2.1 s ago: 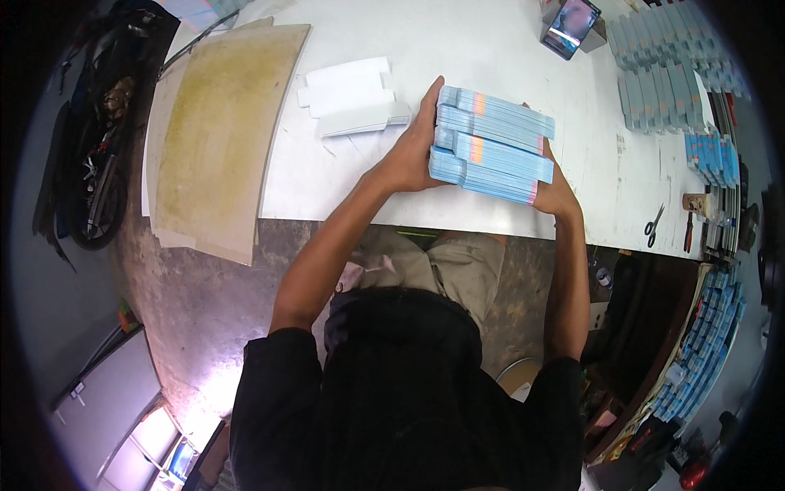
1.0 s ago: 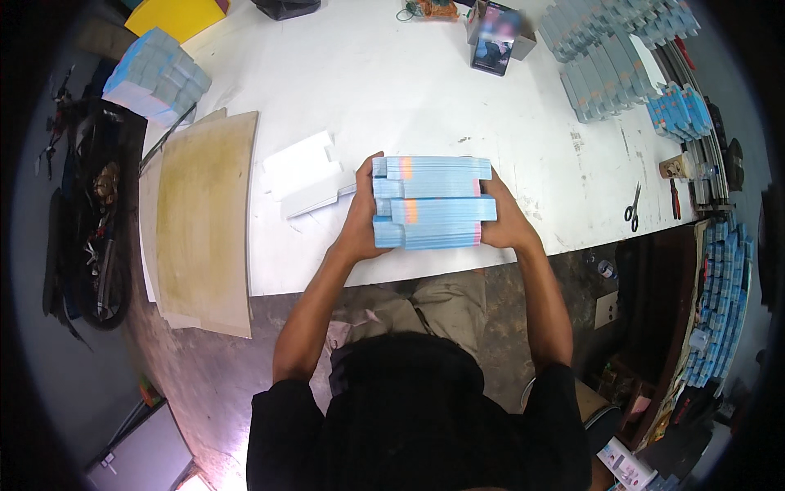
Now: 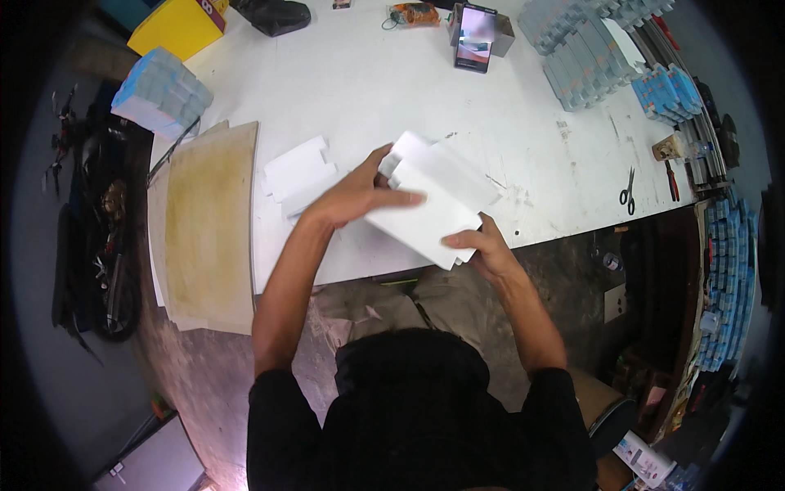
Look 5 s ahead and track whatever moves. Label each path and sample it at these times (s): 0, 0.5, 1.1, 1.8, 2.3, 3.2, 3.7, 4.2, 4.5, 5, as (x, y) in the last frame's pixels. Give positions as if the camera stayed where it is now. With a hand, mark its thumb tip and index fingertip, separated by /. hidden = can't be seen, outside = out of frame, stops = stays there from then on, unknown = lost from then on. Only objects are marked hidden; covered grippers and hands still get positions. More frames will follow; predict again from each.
stack of folded blue and white carton blanks: (432, 200) (460, 188) (443, 192) (476, 212) (650, 107) (639, 33) (631, 31) stops
left hand: (417, 193)/(391, 149) (440, 190)/(407, 172) (435, 190)/(403, 167) (469, 212)/(451, 190) (649, 99)/(622, 91) (633, 0)/(611, 3) outside (606, 44)/(585, 15) (607, 45)/(586, 16) (607, 38)/(581, 12)
right hand: (449, 236)/(442, 204) (459, 224)/(451, 205) (503, 238)/(479, 229) (509, 220)/(517, 203) (673, 131)/(656, 122) (668, 31)/(659, 35) (658, 35)/(645, 38) (654, 35)/(642, 45) (654, 32)/(640, 40) (675, 45)/(642, 44)

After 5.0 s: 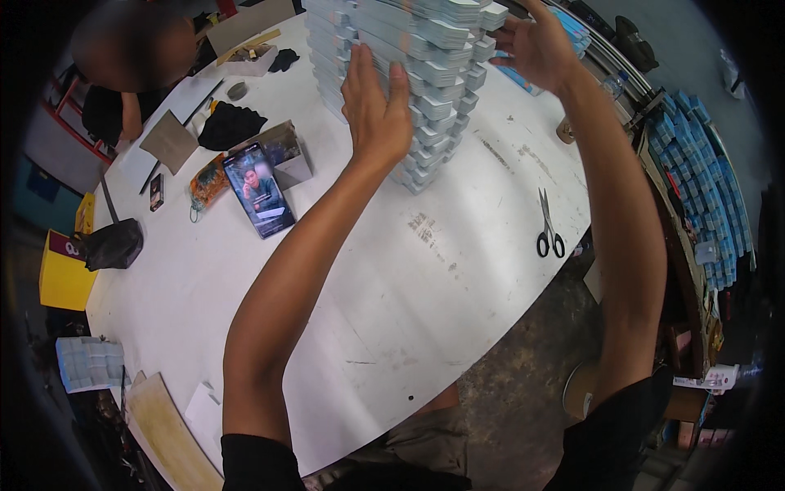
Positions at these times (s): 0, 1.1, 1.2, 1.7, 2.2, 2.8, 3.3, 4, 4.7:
stack of folded blue and white carton blanks: (427, 22) (432, 14) (432, 14) (437, 10) (448, 11) (446, 15) (438, 19) stops
left hand: (402, 64)/(358, 46) (381, 71)/(342, 51) (379, 70)/(338, 48) (432, 35)/outside unknown
right hand: outside/(474, 18) (543, 22)/(477, 36) (545, 21)/(481, 35) outside outside outside (557, 11)/(484, 11) (417, 302)/(426, 277) (287, 426)/(271, 398)

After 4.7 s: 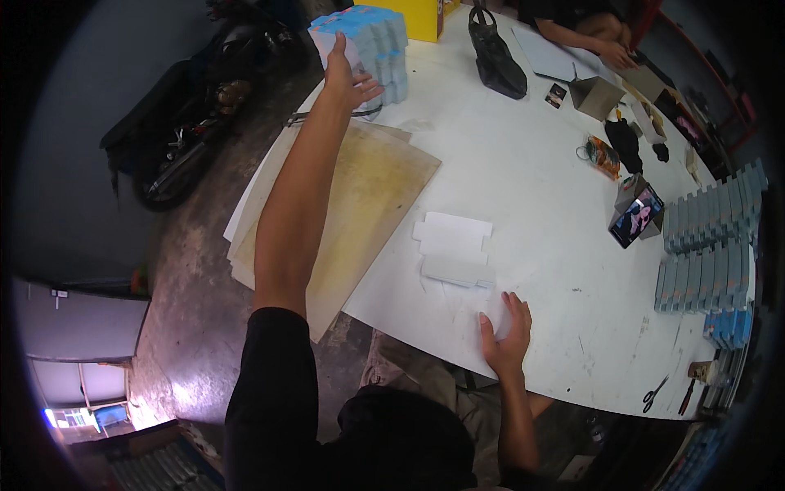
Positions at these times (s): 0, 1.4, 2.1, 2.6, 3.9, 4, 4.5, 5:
stack of flat blue printed carton blanks: (356, 37) (382, 88) (542, 379) (530, 347) (526, 350) (530, 349) (541, 330) (545, 333)
left hand: (344, 32)/(352, 67) (322, 104)/(345, 105) (500, 379)/(505, 359) (523, 332)/(510, 303) (496, 359)/(496, 296) (501, 362)/(503, 299) (529, 310)/(497, 294) (529, 332)/(522, 297)
right hand: (482, 318)/(509, 294) (495, 318)/(522, 297) (540, 402)/(561, 375) (501, 388)/(517, 367) (520, 372)/(554, 332) (528, 369)/(555, 333) (521, 369)/(542, 356) (523, 370)/(533, 356)

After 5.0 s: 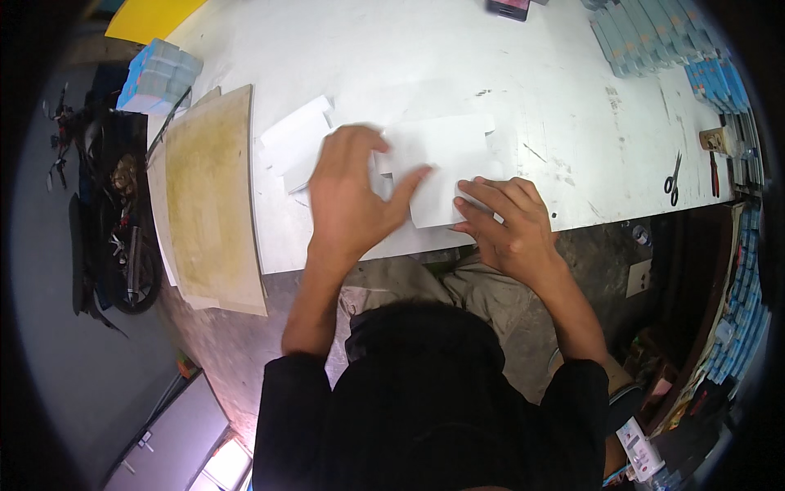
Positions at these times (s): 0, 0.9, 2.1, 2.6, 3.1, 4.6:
small bunch of creased white and blue carton blanks: hidden hidden (570, 175) (564, 172) (588, 178) (588, 178)
left hand: (430, 178)/(386, 146) (442, 174)/(414, 90) (446, 178)/(442, 87) (436, 221)/(415, 166) (428, 170)/(420, 142) (420, 246)/(414, 146)
right hand: (463, 224)/(460, 202) (472, 175)/(454, 150) (473, 180)/(456, 155) (503, 226)/(511, 190) (462, 158)/(474, 156) (470, 220)/(463, 201)

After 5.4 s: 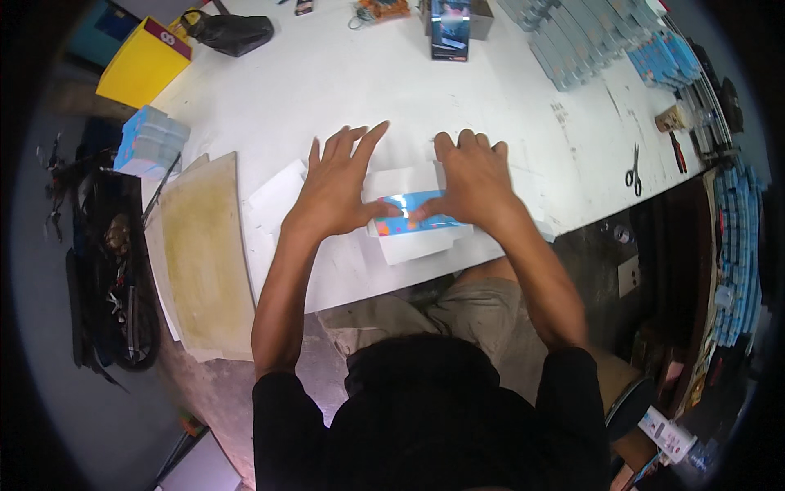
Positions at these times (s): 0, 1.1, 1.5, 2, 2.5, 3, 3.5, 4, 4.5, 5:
small bunch of creased white and blue carton blanks: (532, 214) (532, 214) (532, 214) (532, 214) (507, 197) (515, 195) stops
left hand: (390, 217)/(379, 134) (403, 259)/(390, 216) (397, 233)/(394, 190) (390, 220)/(373, 136) (407, 269)/(382, 222) (403, 265)/(381, 218) (395, 230)/(392, 175) (404, 240)/(394, 142) (397, 263)/(375, 214) (375, 227)/(371, 199)
right hand: (418, 224)/(441, 163) (431, 252)/(427, 236) (420, 222)/(430, 205) (418, 212)/(418, 181) (509, 236)/(509, 215) (432, 259)/(423, 237) (419, 221)/(422, 193) (434, 224)/(417, 205) (446, 257)/(447, 220) (412, 231)/(417, 201)

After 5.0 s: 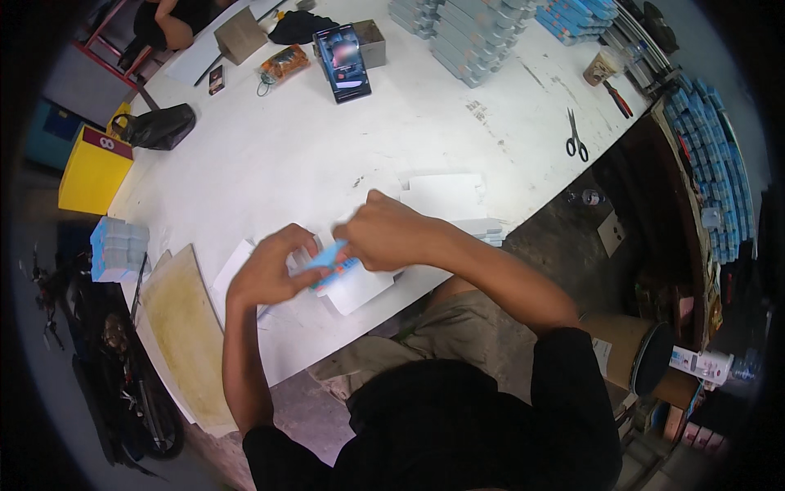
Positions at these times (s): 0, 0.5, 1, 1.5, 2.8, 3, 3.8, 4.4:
stack of flat blue printed carton blanks: (345, 266) (350, 261) (350, 262) (351, 261) (358, 252) (352, 262) stops
left hand: (323, 281)/(313, 256) (342, 291)/(324, 258) (357, 306)/(334, 264) (364, 305)/(334, 262) (336, 260)/(303, 206) (344, 277)/(330, 236) (340, 261)/(319, 209) (340, 264)/(294, 198)
right hand: (359, 275)/(358, 245) (367, 277)/(366, 252) (386, 291)/(369, 270) (389, 294)/(370, 270) (356, 251)/(376, 202) (361, 263)/(356, 226) (358, 261)/(364, 206) (358, 259)/(355, 189)

